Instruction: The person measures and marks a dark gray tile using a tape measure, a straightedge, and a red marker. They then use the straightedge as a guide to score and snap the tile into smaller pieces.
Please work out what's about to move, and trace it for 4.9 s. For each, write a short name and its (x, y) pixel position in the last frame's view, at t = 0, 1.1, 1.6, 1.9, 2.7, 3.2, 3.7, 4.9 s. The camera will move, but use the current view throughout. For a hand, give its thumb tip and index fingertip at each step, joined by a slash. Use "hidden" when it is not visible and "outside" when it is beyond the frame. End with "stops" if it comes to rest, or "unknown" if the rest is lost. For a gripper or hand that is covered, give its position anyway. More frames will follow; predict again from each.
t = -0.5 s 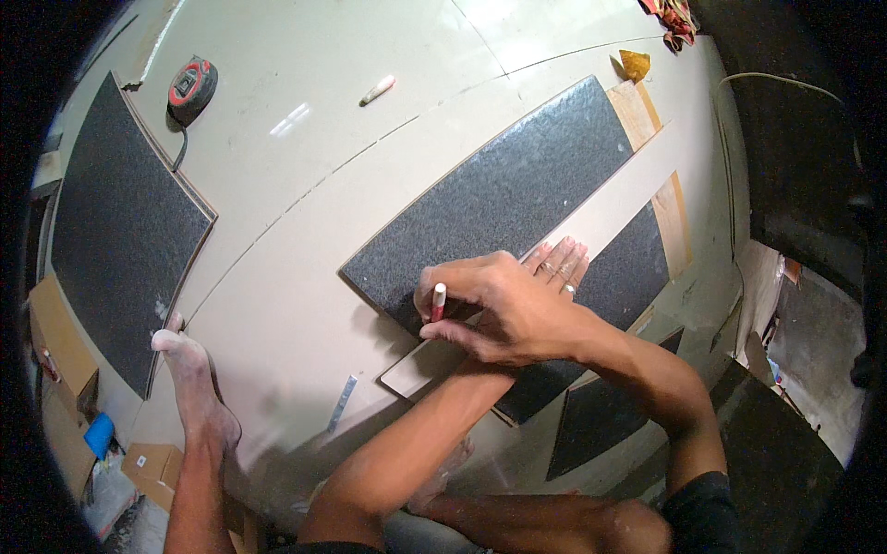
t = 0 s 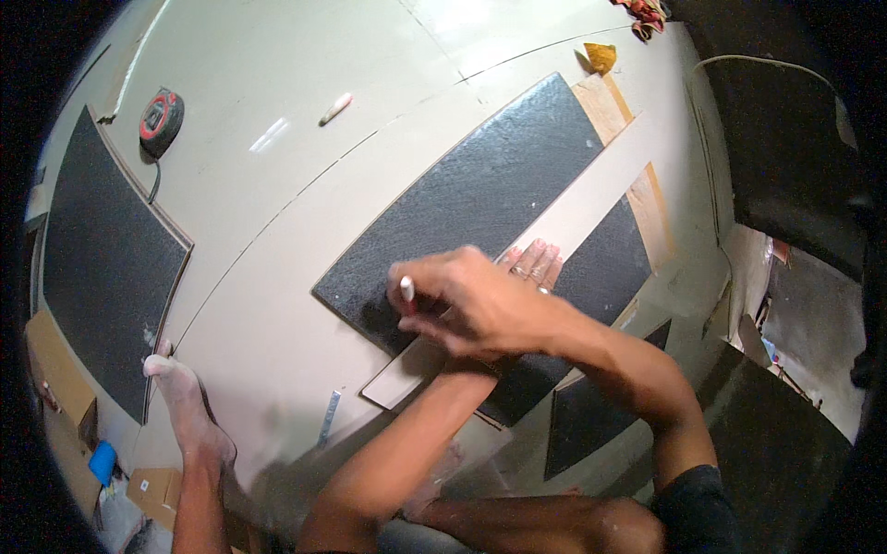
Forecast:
red marker: (409, 295) (430, 287) (410, 288) (598, 126) (590, 239) (590, 230) (735, 321) (208, 300)
long beige straightedge strip: (539, 245) (543, 239) (545, 237) (548, 238) (613, 233) (593, 253) (683, 297) (101, 169)
left hand: (546, 299)/(552, 248) (544, 307)/(540, 254) (542, 310)/(550, 254) (535, 299)/(551, 256) (473, 341)/(467, 291) (470, 373)/(460, 334) (517, 362)/(533, 265) (150, 293)/(124, 278)
right hand: (420, 317)/(420, 301) (429, 315)/(440, 291) (418, 320)/(419, 297) (582, 142)/(593, 128) (548, 218)/(569, 235) (541, 214)/(587, 234) (702, 265)/(704, 289) (225, 306)/(232, 277)

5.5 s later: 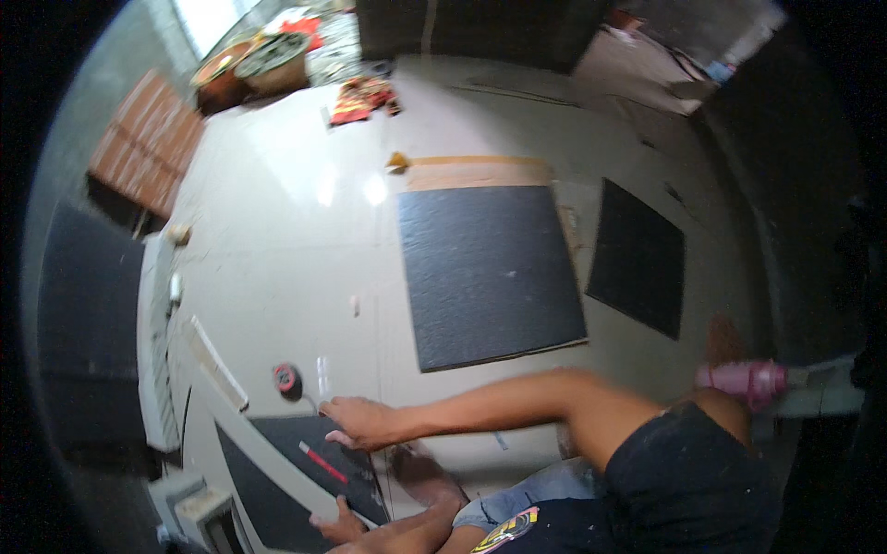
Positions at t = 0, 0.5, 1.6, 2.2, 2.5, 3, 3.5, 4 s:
long beige straightedge strip: (263, 454) (211, 412) hidden hidden hidden hidden hidden hidden
dark gray square tile: (491, 274) (491, 274) (471, 264) (594, 244) (621, 260) stops
left hand: (338, 499)/(315, 514) (341, 462)/(315, 466) (373, 291)/(358, 324) (521, 220)/(499, 243) (571, 248)/(552, 265) (568, 255)/(552, 268) (571, 256)/(555, 259) (565, 270)/(547, 270)
right hand: (336, 435)/(328, 412) (604, 304)/(614, 302) (533, 288)/(546, 298) (644, 285)/(633, 306) (670, 301)/(661, 320) (666, 304)/(661, 322) (658, 307)/(667, 316) (656, 316)/(664, 332)

